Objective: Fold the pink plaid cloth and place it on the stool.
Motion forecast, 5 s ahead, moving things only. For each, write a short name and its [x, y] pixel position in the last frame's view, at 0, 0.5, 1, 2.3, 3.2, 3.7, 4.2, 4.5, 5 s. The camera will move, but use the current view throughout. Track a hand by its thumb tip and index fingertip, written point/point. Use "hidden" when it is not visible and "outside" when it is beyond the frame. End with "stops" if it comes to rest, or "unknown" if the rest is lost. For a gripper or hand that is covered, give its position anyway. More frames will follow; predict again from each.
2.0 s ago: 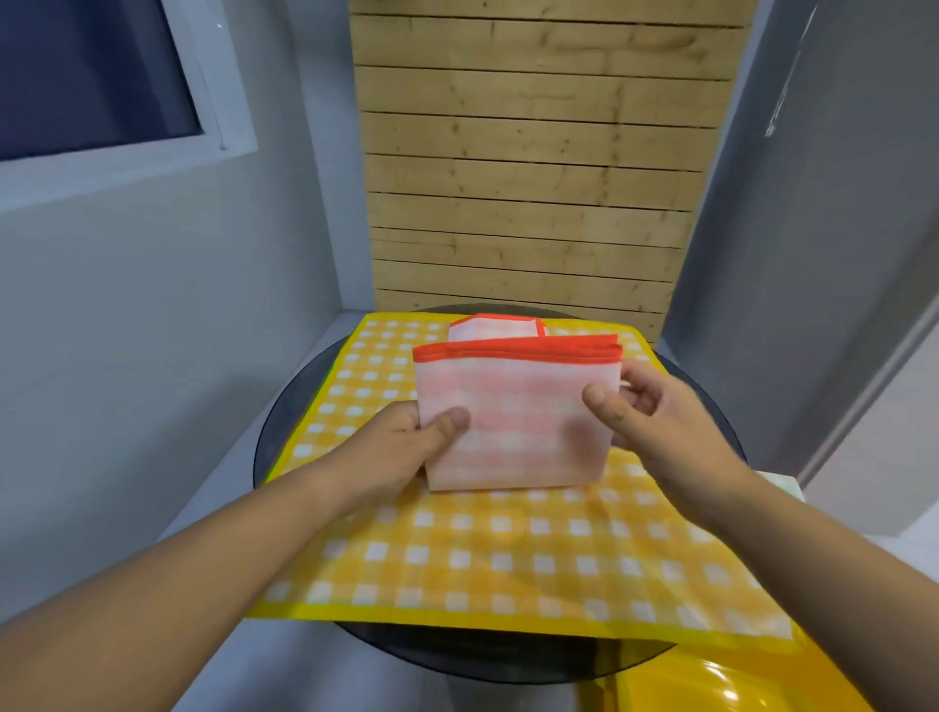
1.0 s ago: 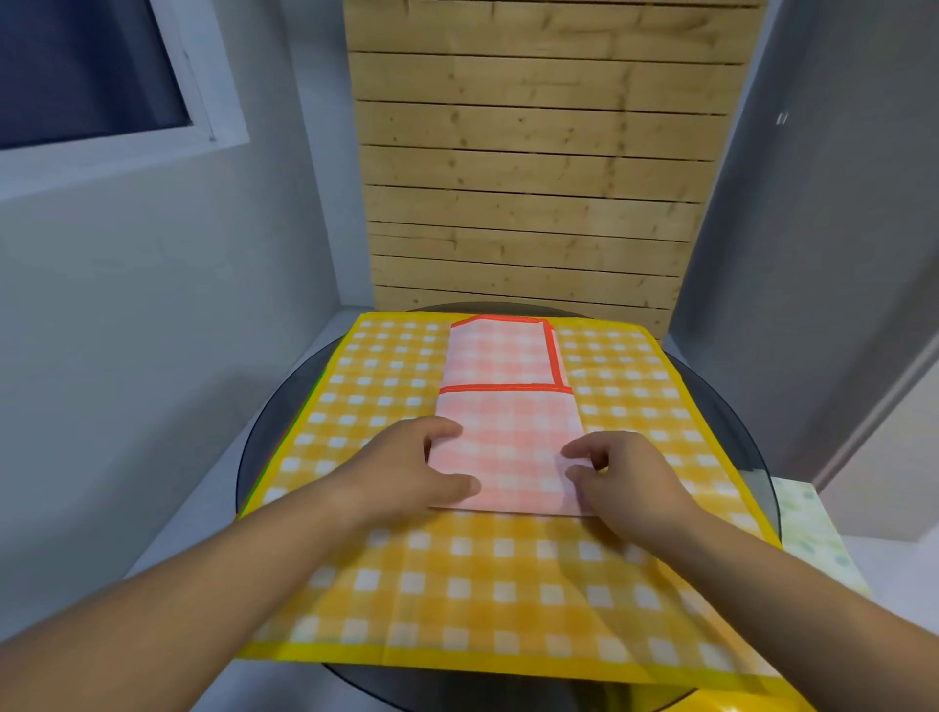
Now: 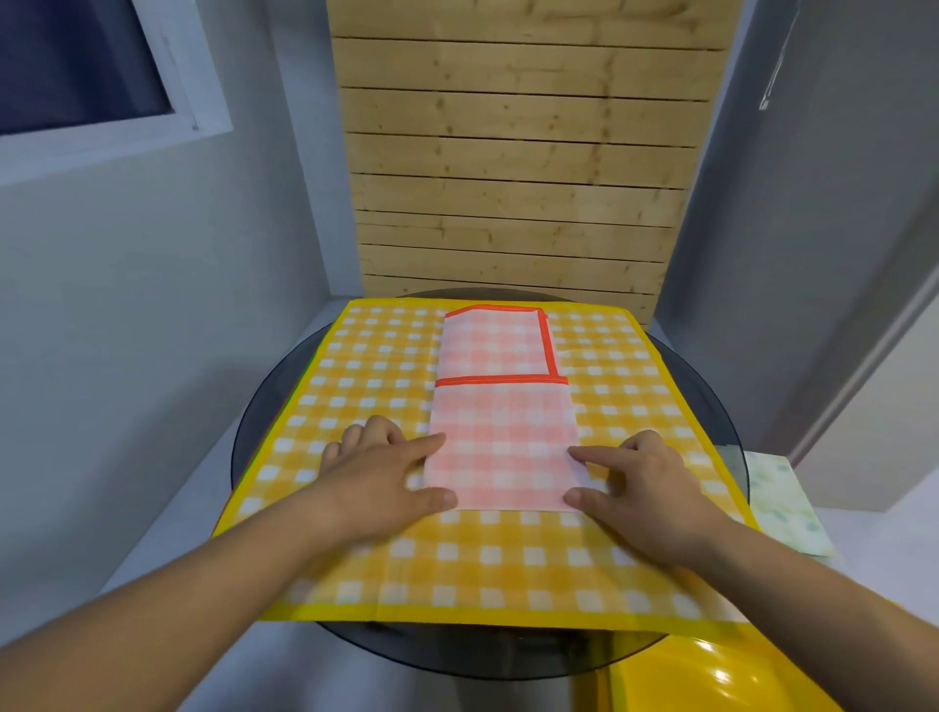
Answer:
pink plaid cloth: [500, 414] [500, 413] [497, 409] [535, 396] [521, 412] [527, 415] [530, 415] [526, 414] [548, 409]
left hand: [460, 485]/[443, 424] [479, 508]/[470, 428] [475, 504]/[467, 431] [471, 406]/[463, 387] [478, 433]/[479, 392] [490, 445]/[480, 400] [488, 399]/[453, 361] [478, 396]/[438, 378] [490, 406]/[477, 382]
right hand: [562, 486]/[571, 440] [540, 502]/[541, 473] [551, 488]/[553, 491] [580, 416]/[604, 369] [543, 439]/[564, 423] [600, 444]/[594, 407] [607, 395]/[606, 384] [583, 392]/[593, 383] [611, 400]/[610, 372]

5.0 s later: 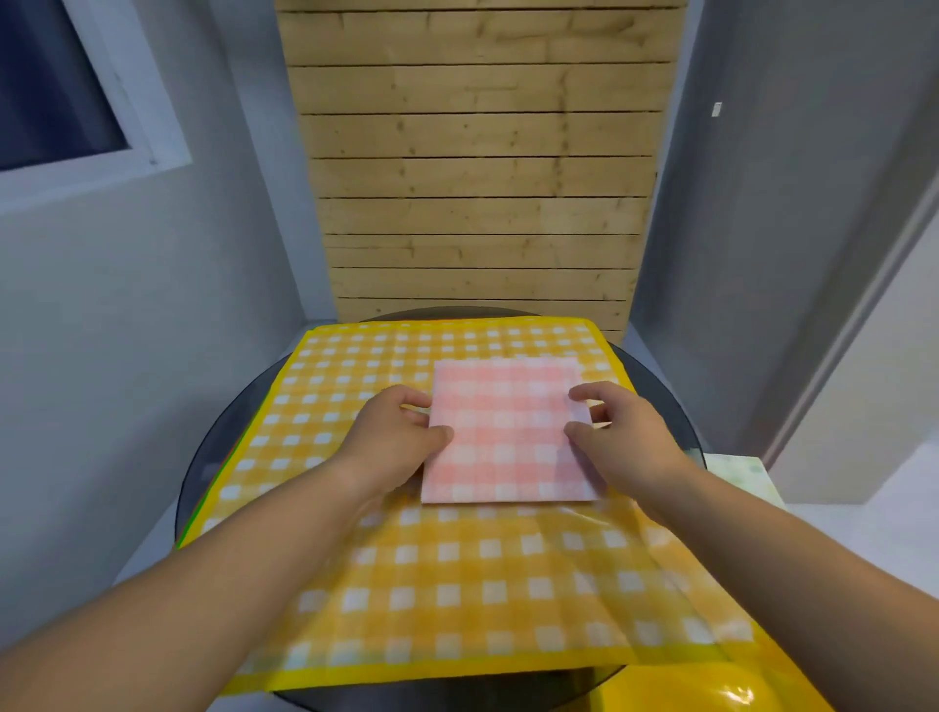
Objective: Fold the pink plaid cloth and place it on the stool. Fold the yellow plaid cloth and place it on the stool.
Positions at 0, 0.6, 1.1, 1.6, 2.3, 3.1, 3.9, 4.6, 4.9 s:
pink plaid cloth: [508, 430] [830, 449] [816, 515] [735, 487] [727, 495] [757, 485] stops
yellow plaid cloth: [464, 514] [464, 514] [464, 514] [464, 514] [464, 514] [464, 514] [464, 514] [443, 477] [443, 468]
left hand: [448, 431]/[434, 407] [791, 474]/[777, 420] [808, 535]/[759, 486] [724, 502]/[694, 470] [725, 512]/[681, 475] [895, 498]/[826, 451] [465, 685]/[468, 590] [448, 675]/[449, 595] [422, 603]/[429, 591]
right hand: [570, 417]/[569, 388] outside/[927, 412] [891, 516]/[883, 492] [776, 486]/[777, 469] [759, 499]/[765, 480] outside/[923, 488] [520, 666]/[512, 606] [510, 658]/[519, 645] [512, 579]/[526, 576]

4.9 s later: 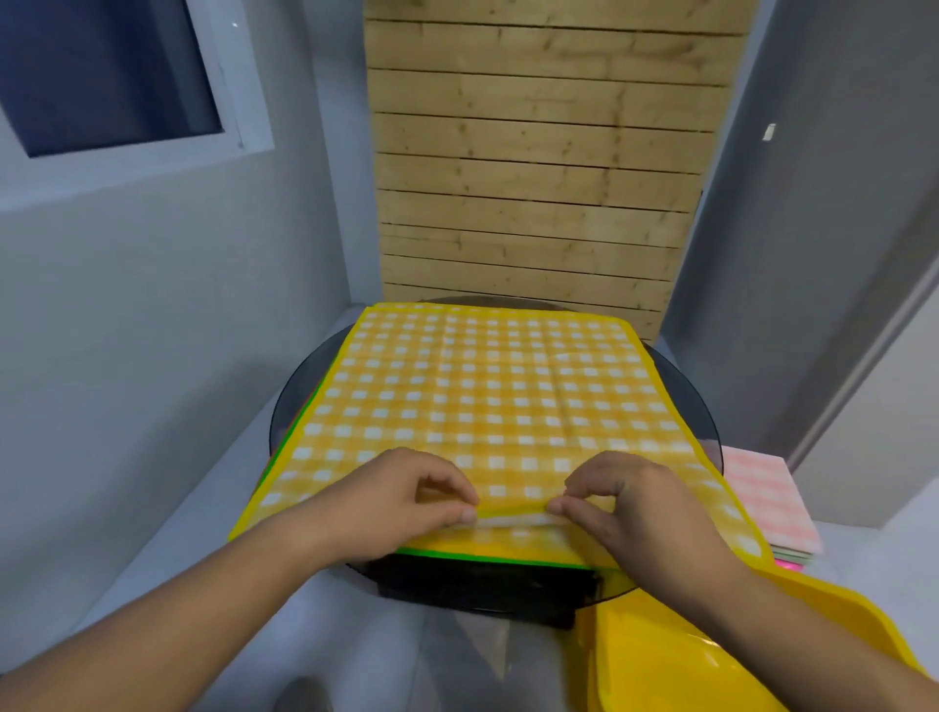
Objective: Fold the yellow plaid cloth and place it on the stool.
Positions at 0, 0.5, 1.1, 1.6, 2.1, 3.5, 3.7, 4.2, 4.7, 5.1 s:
yellow plaid cloth: [496, 414] [508, 388] [504, 392] [502, 398] [506, 389] [509, 395] [511, 419] [518, 425] stops
left hand: [474, 513]/[478, 506] [474, 352]/[467, 361] [474, 353]/[455, 363] [477, 354]/[457, 360] [489, 375]/[478, 376] [481, 426]/[488, 423] [484, 473]/[493, 468] [469, 480]/[477, 429] [412, 458]/[402, 406] [417, 414]/[401, 383]
right hand: [547, 500]/[557, 504] [568, 352]/[561, 362] [532, 353]/[550, 367] [530, 358]/[547, 365] [533, 414]/[541, 412] [543, 439]/[542, 444] [545, 485]/[548, 493] [536, 486]/[531, 447] [536, 488]/[532, 447] [529, 467]/[529, 429]

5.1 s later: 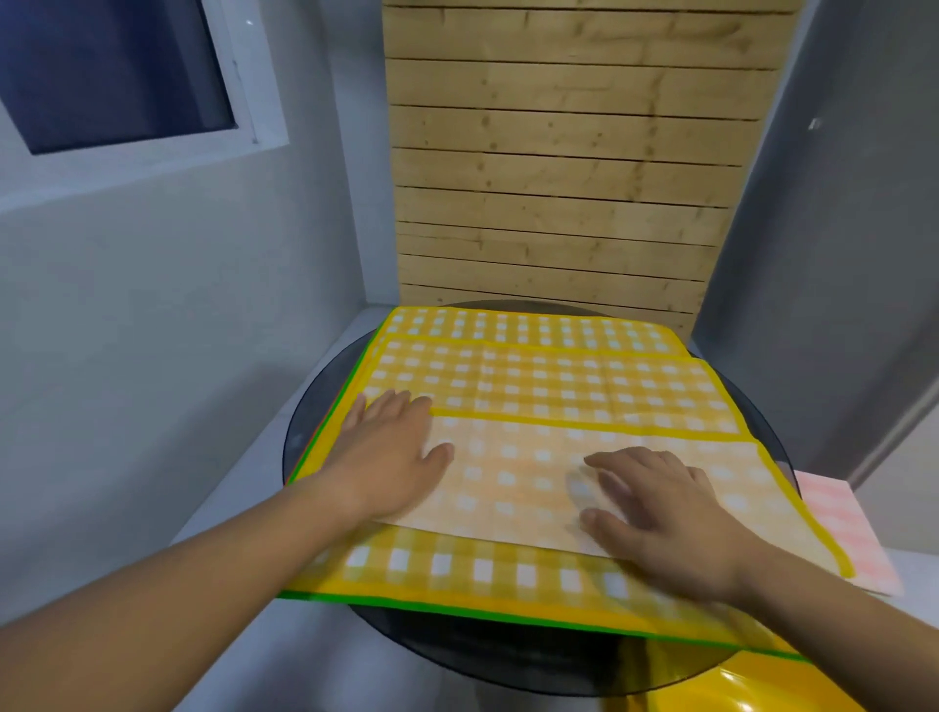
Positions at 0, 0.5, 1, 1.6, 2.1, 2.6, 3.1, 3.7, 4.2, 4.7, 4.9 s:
yellow plaid cloth: [555, 437] [547, 441] [543, 438] [586, 446] [570, 483] [566, 491] [555, 492] stops
left hand: [449, 439]/[430, 402] [515, 453]/[511, 405] [514, 451]/[505, 393] [572, 424]/[570, 349] [554, 555]/[573, 486] [547, 564]/[566, 493] [548, 549]/[555, 480] [476, 439]/[441, 398] [524, 461]/[528, 412] [539, 474]/[541, 427] [533, 462]/[538, 423]
right hand: [584, 507]/[579, 458] [575, 353]/[582, 347] [577, 330]/[585, 338] [618, 377]/[627, 382] [619, 556]/[620, 556] [610, 572]/[597, 556] [570, 474]/[574, 419] [573, 473]/[571, 423] [568, 474]/[569, 427] [680, 471]/[684, 432] [682, 473]/[688, 431]

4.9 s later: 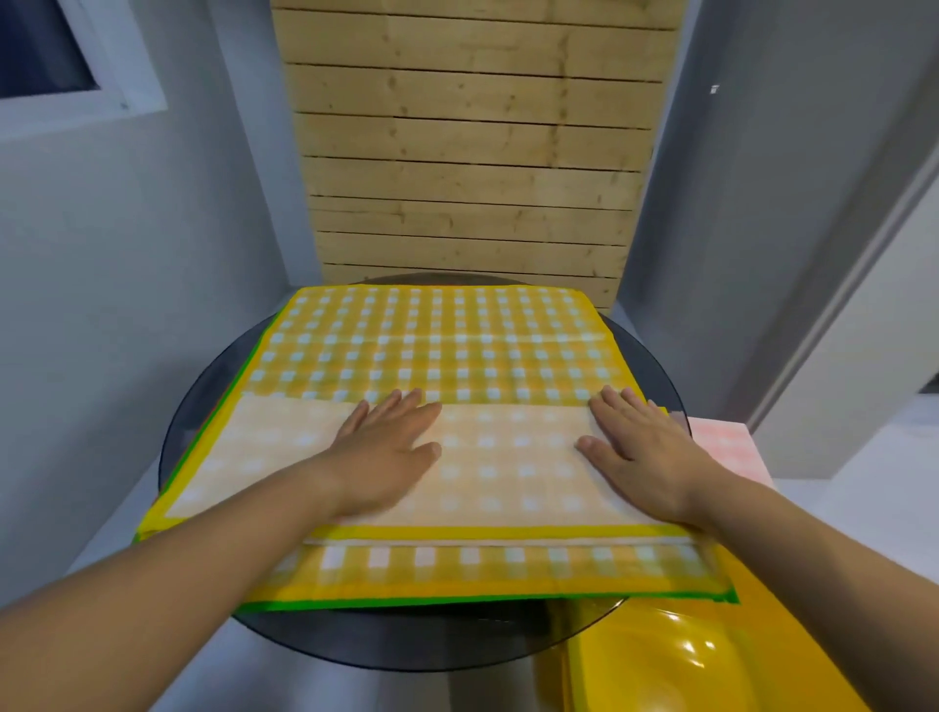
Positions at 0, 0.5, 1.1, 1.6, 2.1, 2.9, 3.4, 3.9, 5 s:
yellow plaid cloth: [455, 467] [447, 470] [456, 446] [454, 445] [449, 458] [448, 422] [455, 396] [457, 408] [455, 410]
left hand: [437, 438]/[444, 397] [397, 404]/[395, 414] [409, 423]/[384, 378] [448, 666]/[472, 536] [440, 674]/[462, 550] [400, 491]/[414, 447] [402, 408]/[401, 424] [417, 447]/[398, 414] [407, 490]/[399, 425]
right hand: [581, 433]/[591, 391] [525, 440]/[521, 425] [508, 472]/[506, 472] [488, 650]/[497, 597] [499, 676]/[499, 627] [515, 411]/[510, 424] [520, 433]/[533, 375] [519, 458]/[521, 455] [526, 489]/[516, 454]

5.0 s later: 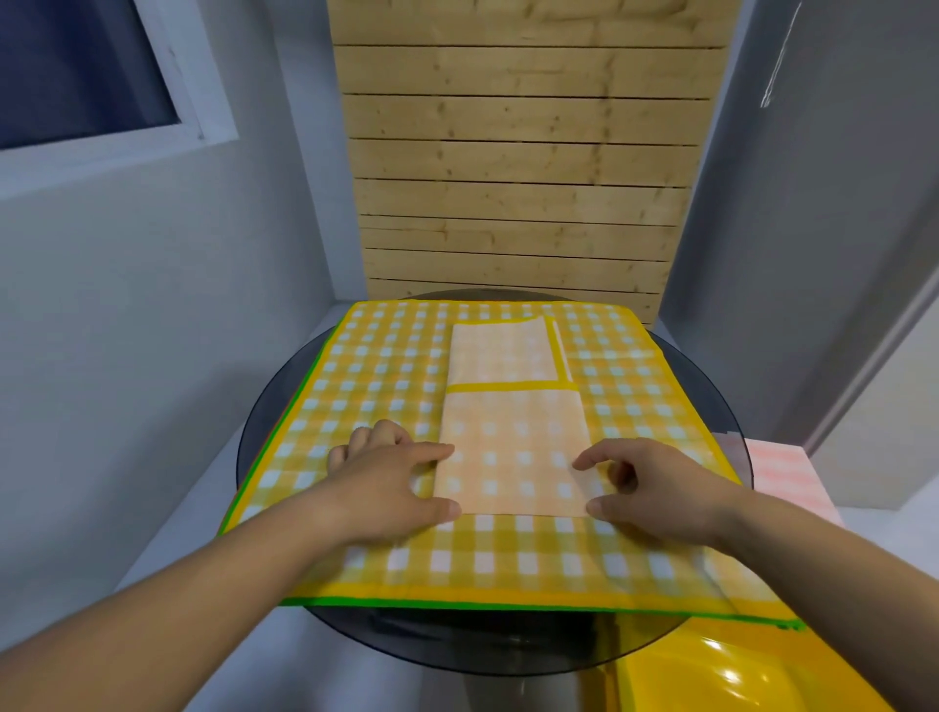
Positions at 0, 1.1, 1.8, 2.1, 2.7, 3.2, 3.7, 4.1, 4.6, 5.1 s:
yellow plaid cloth: [511, 423] [504, 410] [524, 394] [526, 428] [524, 434] [526, 435] [527, 439] [530, 438] [527, 436] [535, 439]
left hand: [465, 499]/[455, 435] [491, 526]/[480, 408] [461, 432]/[476, 429] [473, 434]/[452, 395] [516, 463]/[478, 412] [516, 469]/[474, 415] [474, 471]/[468, 419] [491, 422]/[466, 379] [478, 423]/[462, 388] [490, 435]/[471, 400]
right hand: [582, 503]/[571, 468] [574, 466]/[561, 462] [581, 375]/[581, 369] [581, 441]/[594, 394] [538, 464]/[571, 432] [535, 469]/[572, 440] [589, 481]/[578, 443] [594, 414]/[598, 397] [589, 413]/[603, 384] [592, 430]/[593, 412]

